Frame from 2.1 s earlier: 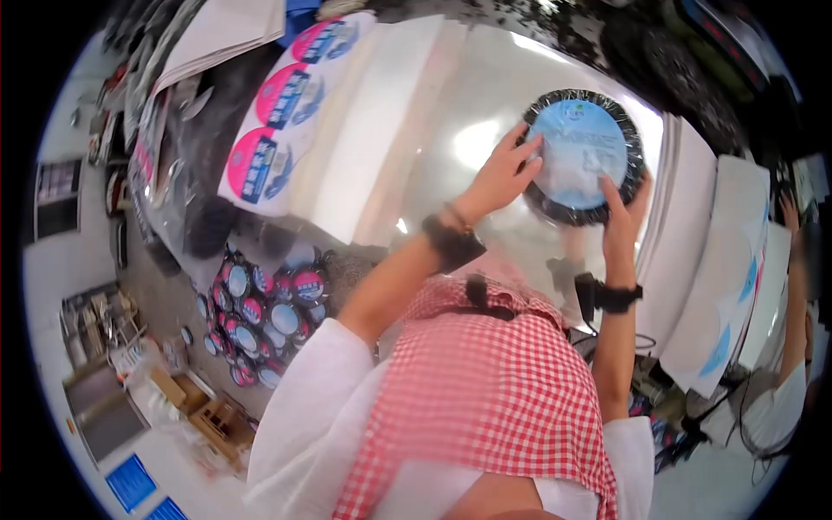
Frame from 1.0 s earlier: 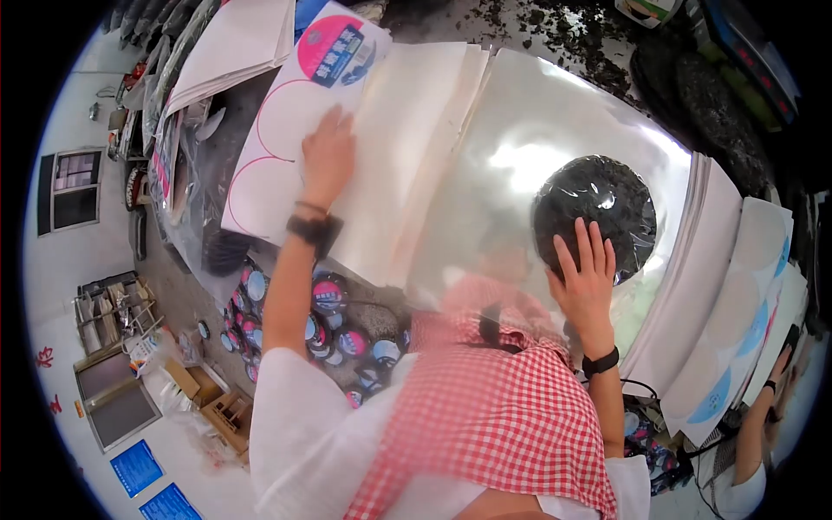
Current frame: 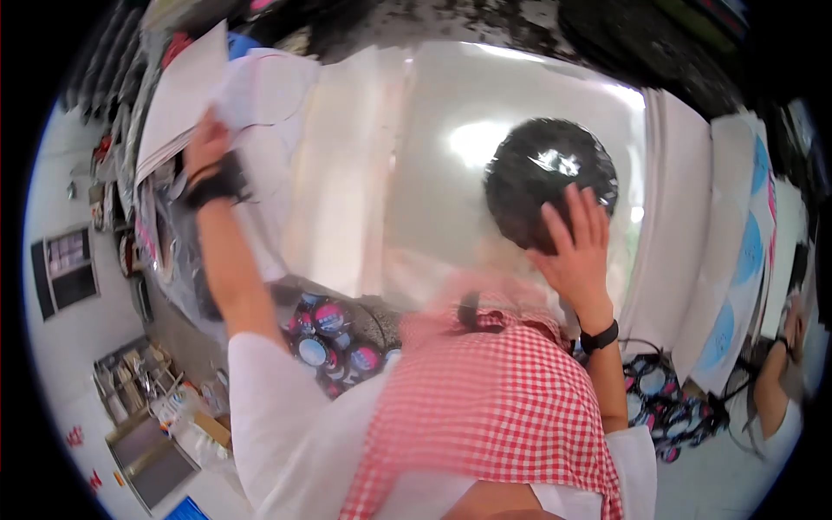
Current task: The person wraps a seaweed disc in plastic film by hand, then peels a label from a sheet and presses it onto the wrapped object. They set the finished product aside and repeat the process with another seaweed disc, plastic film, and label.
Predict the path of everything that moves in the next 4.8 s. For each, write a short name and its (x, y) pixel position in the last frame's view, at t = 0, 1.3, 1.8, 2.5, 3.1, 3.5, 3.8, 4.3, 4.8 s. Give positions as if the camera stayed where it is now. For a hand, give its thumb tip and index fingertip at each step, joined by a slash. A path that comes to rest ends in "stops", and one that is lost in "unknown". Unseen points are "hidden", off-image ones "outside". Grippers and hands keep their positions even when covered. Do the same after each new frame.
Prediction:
wrapped seaweed disc with blue label: (550, 185) (245, 168) hidden hidden hidden hidden hidden hidden hidden
sheet of blue round labels: (734, 253) (734, 253) (736, 248) (723, 244) (705, 244) (702, 238) (700, 234) (695, 236) (716, 242)
grey stone block: hidden hidden (764, 148) (764, 148) (764, 148) (757, 136) (756, 135) (748, 138) (750, 140)
left hand: (224, 124)/(216, 111) (264, 204)/(284, 128) (705, 292)/(717, 281) (683, 271)/(693, 261) (733, 246)/(744, 239) (737, 249)/(748, 234) (739, 245)/(751, 227) (737, 244)/(749, 227) (722, 248)/(727, 242)
right hand: (542, 244)/(552, 204) (594, 235)/(624, 190) (706, 284)/(727, 273) (737, 291)/(743, 272) (762, 206)/(764, 198) (756, 160)/(760, 148) (757, 160)/(762, 149) (754, 165)/(757, 147) (741, 263)/(747, 243)

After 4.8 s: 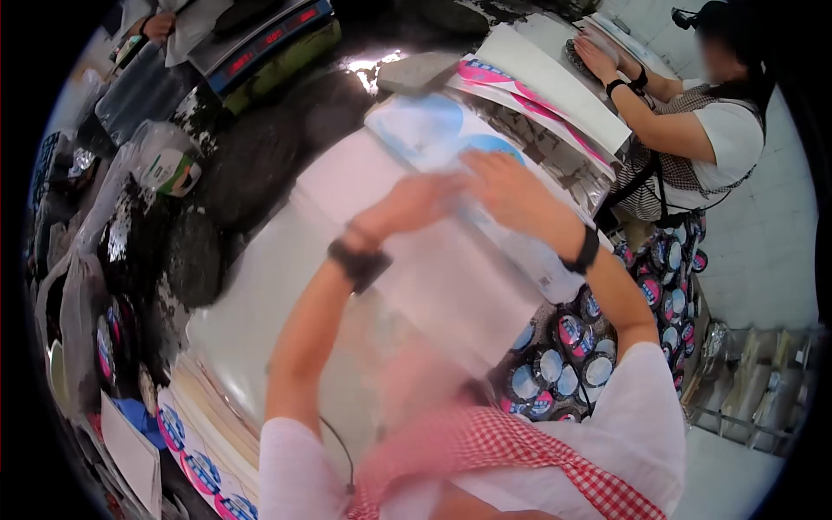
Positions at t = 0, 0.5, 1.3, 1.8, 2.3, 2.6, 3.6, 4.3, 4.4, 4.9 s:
dark seaweed disc: (192, 257) (192, 257) (192, 257) (192, 266) (305, 357) (314, 348) (298, 360) (301, 360) (302, 363) (300, 355)
clear plastic film sheet: (312, 325) (312, 325) (312, 325) (312, 325) (312, 325) (312, 325) (332, 374) (337, 371) (337, 371) (331, 364)
left hand: (451, 211)/(455, 194) (331, 493)/(322, 474) (331, 473)/(328, 454) (338, 447)/(332, 424) (293, 429)/(269, 412) (272, 373)/(249, 362) (292, 421)/(288, 420) (312, 435)/(313, 437) (306, 422)/(306, 431) (303, 408)/(296, 397)
right hand: (480, 192)/(461, 175) (713, 232)/(721, 218) (428, 186)/(442, 141) (223, 286)/(195, 277) (351, 345)/(317, 357) (346, 342)/(331, 320) (340, 403)/(335, 395) (331, 404)/(332, 390) stops

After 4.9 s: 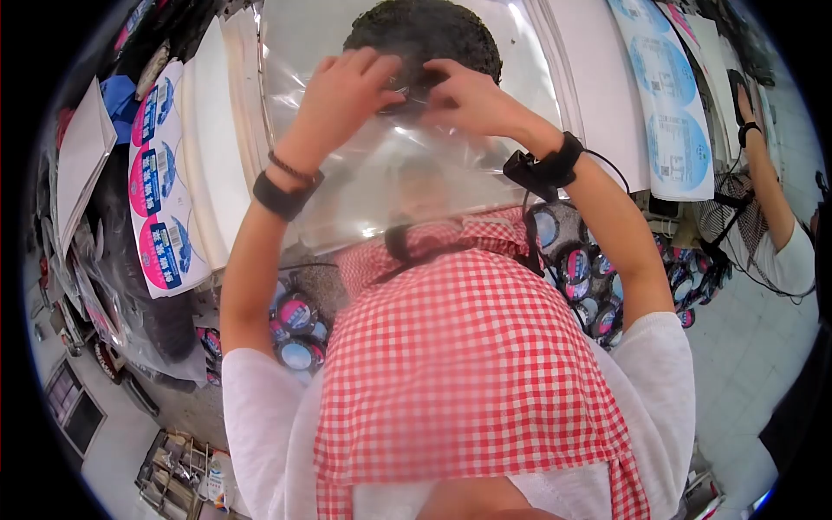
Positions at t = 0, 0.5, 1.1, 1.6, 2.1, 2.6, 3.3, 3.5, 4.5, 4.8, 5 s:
dark seaweed disc: (422, 55) (420, 62) (425, 48) (428, 46) (426, 40) (422, 29) (417, 30) (415, 36) (445, 40) (444, 52) (443, 52)
clear plastic film sheet: (416, 107) (412, 99) (414, 84) (414, 81) (409, 74) (405, 69) (409, 64) (408, 68) (391, 73) (392, 68) (391, 64)
left hand: (397, 97)/(403, 77) (360, 221)/(359, 191) (417, 78)/(400, 47) (412, 74)/(397, 42) (410, 80)/(394, 46) (415, 69)/(409, 42) (405, 54)/(405, 15) (404, 70)/(399, 32) (423, 44)/(431, 20) (431, 45)/(433, 30) (429, 43)/(431, 28)
right hand: (425, 124)/(435, 114) (416, 75)/(430, 68) (473, 119)/(472, 103) (483, 130)/(502, 101) (444, 61)/(439, 41) (436, 59)/(440, 40) (419, 61)/(428, 30) (416, 62)/(416, 28) (430, 73)/(444, 25) (610, 95)/(618, 90) (653, 152)/(658, 149)

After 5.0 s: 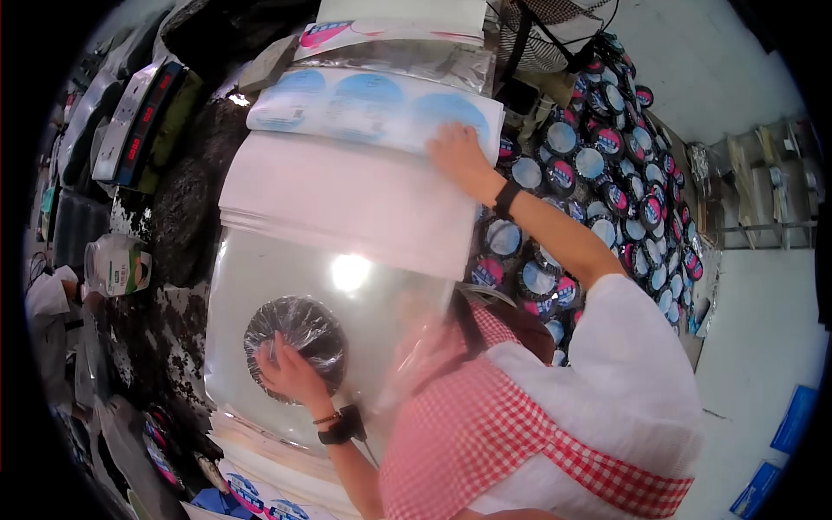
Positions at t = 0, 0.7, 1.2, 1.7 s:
right hand: (443, 155)/(441, 149) (446, 158)/(446, 149) (451, 160)/(453, 153) (364, 143)/(340, 132)

